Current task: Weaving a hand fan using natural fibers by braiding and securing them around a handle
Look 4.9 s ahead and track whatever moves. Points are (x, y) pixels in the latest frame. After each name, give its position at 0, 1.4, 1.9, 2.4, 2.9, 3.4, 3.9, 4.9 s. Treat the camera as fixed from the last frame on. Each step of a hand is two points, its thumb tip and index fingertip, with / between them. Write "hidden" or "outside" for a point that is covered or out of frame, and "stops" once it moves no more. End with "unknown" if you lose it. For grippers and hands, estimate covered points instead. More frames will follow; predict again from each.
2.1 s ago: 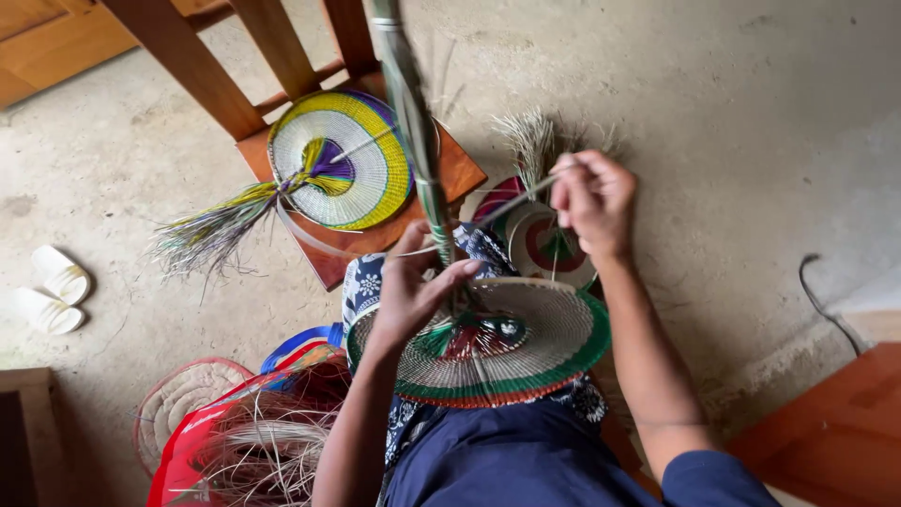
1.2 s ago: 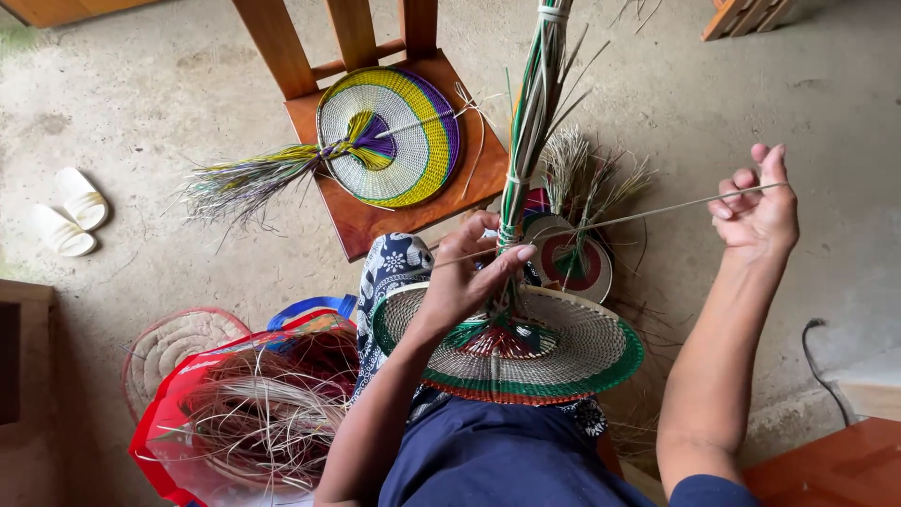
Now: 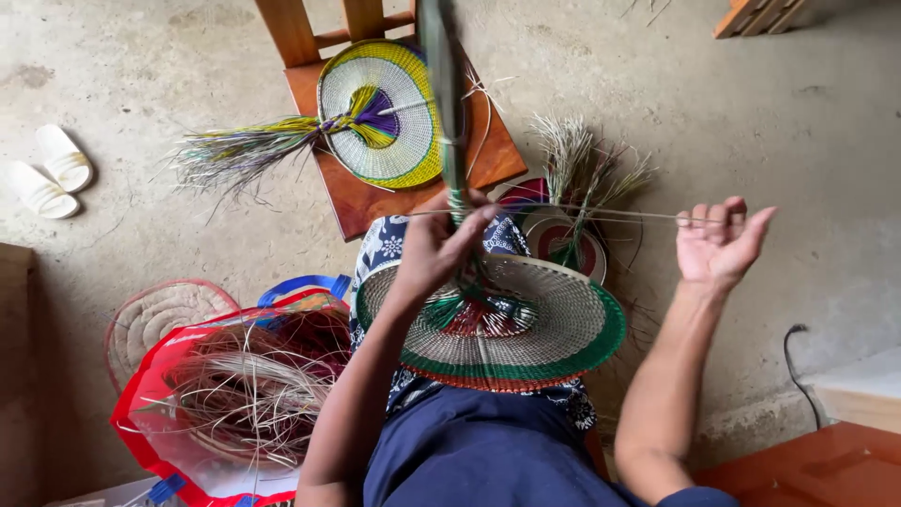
green, orange and white woven fan: (487, 315) (390, 303) (363, 336) (49, 432) (29, 405) (333, 234) (414, 265) (632, 211)
pale fiber strand: (598, 213) (593, 278) (578, 265) hidden hidden hidden hidden hidden
left hand: (490, 216)/(491, 206) (397, 191)/(393, 185) (361, 247)/(354, 252) outside outside (128, 236)/(140, 226) (292, 225)/(282, 200) (470, 341)/(463, 323)
right hand: (778, 211)/(735, 203) (570, 191)/(566, 195) (608, 150)/(600, 153) (387, 256)/(375, 254) (338, 402)/(311, 379) (475, 304)/(470, 296) (474, 316)/(469, 310) (659, 284)/(648, 266)

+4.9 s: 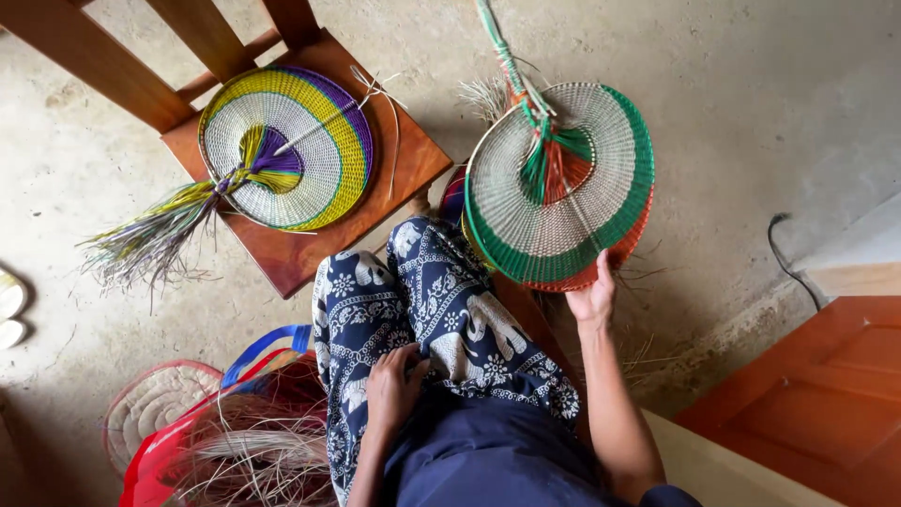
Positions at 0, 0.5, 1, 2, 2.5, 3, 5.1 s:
green, orange and white woven fan: (559, 183) (736, 176) (660, 166) hidden hidden hidden hidden
left hand: (425, 364)/(416, 347) (423, 361)/(416, 347) (429, 358)/(424, 347) (277, 478)/(279, 473) (224, 428)/(218, 424) (250, 415)/(250, 416) (190, 465)/(235, 458)
right hand: (603, 251)/(588, 235) (728, 261)/(739, 274) (633, 245)/(646, 234) (408, 319)/(406, 317) (420, 300)/(419, 298) (426, 298)/(426, 296) (481, 156)/(477, 153)

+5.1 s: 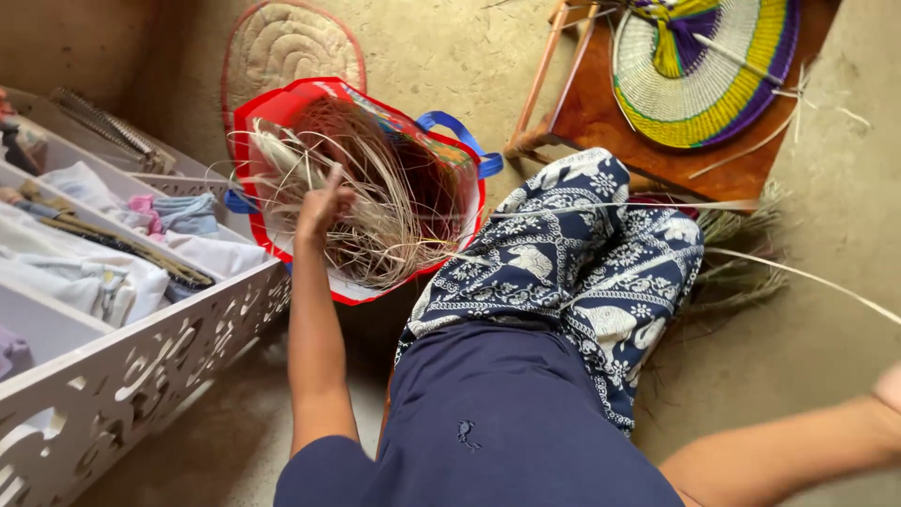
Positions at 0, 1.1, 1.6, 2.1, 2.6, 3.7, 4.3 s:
pale fiber strand: (704, 248) (665, 275) (682, 319) (626, 331) (721, 395) (767, 399) (688, 297)
left hand: (343, 166)/(353, 196) (427, 165)/(437, 159) (614, 309)/(624, 315) (616, 321)/(618, 328) (557, 244)/(545, 242) (443, 168)/(436, 172) (618, 314)/(637, 301)
right hand: (887, 300)/(887, 294) (875, 375)/(865, 378) (653, 315)/(624, 306) (675, 350)/(654, 330) outside/(825, 497) (851, 490)/(842, 491) (671, 310)/(645, 324)

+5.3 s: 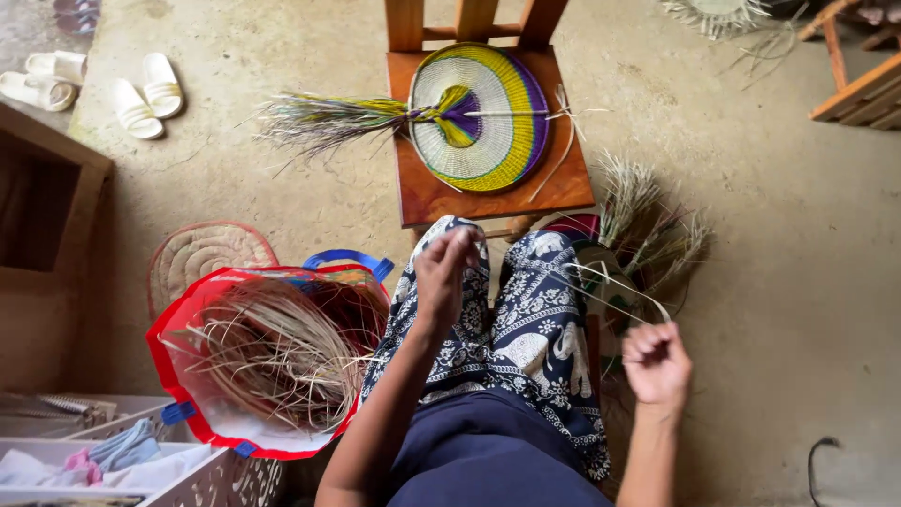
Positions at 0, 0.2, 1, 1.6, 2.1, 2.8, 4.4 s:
pale fiber strand: (619, 287) (655, 288) (631, 323) (604, 310) (561, 315) (501, 335) (558, 342)
left hand: (467, 234)/(476, 233) (456, 216)/(463, 210) (567, 322)/(568, 320) (501, 291)/(507, 288) (407, 263)/(415, 263) (505, 330)/(506, 352) (561, 360)/(546, 380)
right hand: (673, 326)/(669, 339) (720, 342)/(713, 345) (685, 330)/(672, 337) (679, 319)/(666, 330) (620, 332)/(605, 350) (514, 337)/(498, 348) (548, 309)/(540, 316)

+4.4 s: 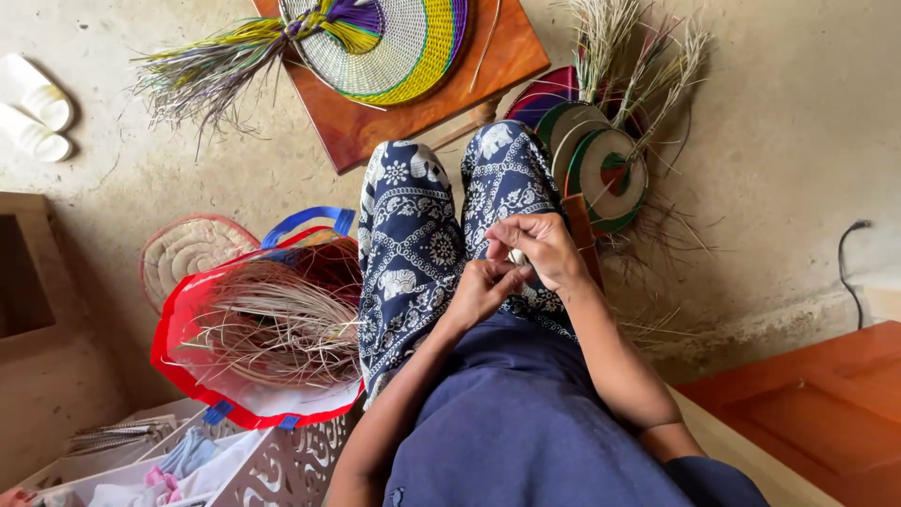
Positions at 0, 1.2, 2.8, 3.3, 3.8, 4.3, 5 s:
yellow, purple and white woven fan: (377, 31) (377, 31) (377, 31) (377, 31) (360, 14) outside (411, 173)
pale fiber strand: (517, 256) (489, 237) (481, 238) (491, 241) (491, 235) (486, 227) (569, 237)
left hand: (525, 273)/(515, 298) outside unknown
right hand: (496, 225)/(489, 234) (479, 235)/(473, 233) (481, 244)/(475, 240) (489, 243)/(482, 243) (489, 234)/(482, 236) (484, 225)/(477, 225) (617, 162)/(594, 153)

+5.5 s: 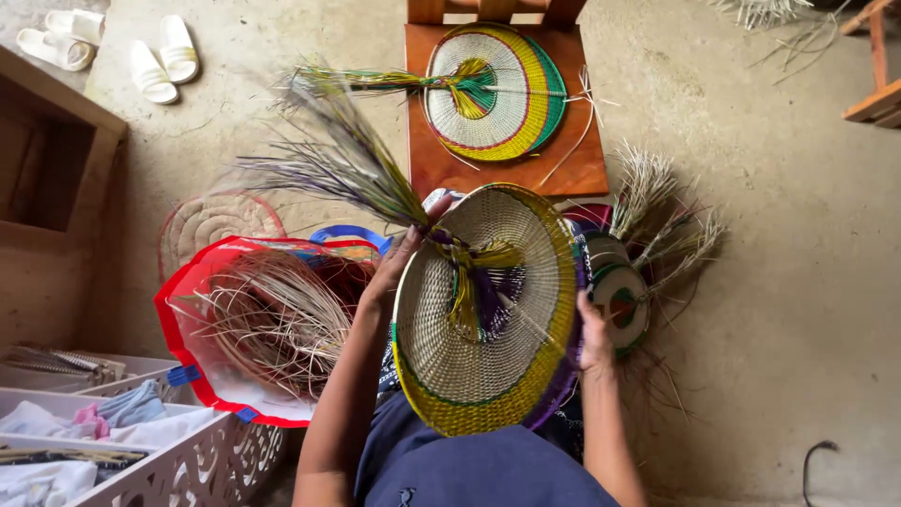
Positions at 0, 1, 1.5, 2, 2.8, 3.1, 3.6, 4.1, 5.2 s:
yellow, purple and white woven fan: (489, 307) (564, 282) (529, 300) (512, 298) (504, 295) (501, 299) (499, 294) (505, 289) (502, 279)
pale fiber strand: (615, 325) (628, 299) (555, 223) (585, 200) (514, 205) (507, 209) (512, 221) (532, 204) (537, 189)
left hand: (419, 223)/(444, 204) (503, 216)/(489, 214) (528, 249)/(525, 234) (545, 240)/(525, 241) (506, 214)/(491, 211) (504, 204)/(487, 211) (398, 9)/outside (535, 215)/(509, 221) (530, 195)/(529, 190)
right hand: (573, 287)/(560, 286) (625, 301)/(612, 296) (564, 231)/(561, 219) (564, 206)/(560, 216) (519, 205)/(512, 199) (525, 222)/(517, 217) (519, 210)/(518, 207) (539, 206)/(541, 207) (546, 191)/(536, 183)

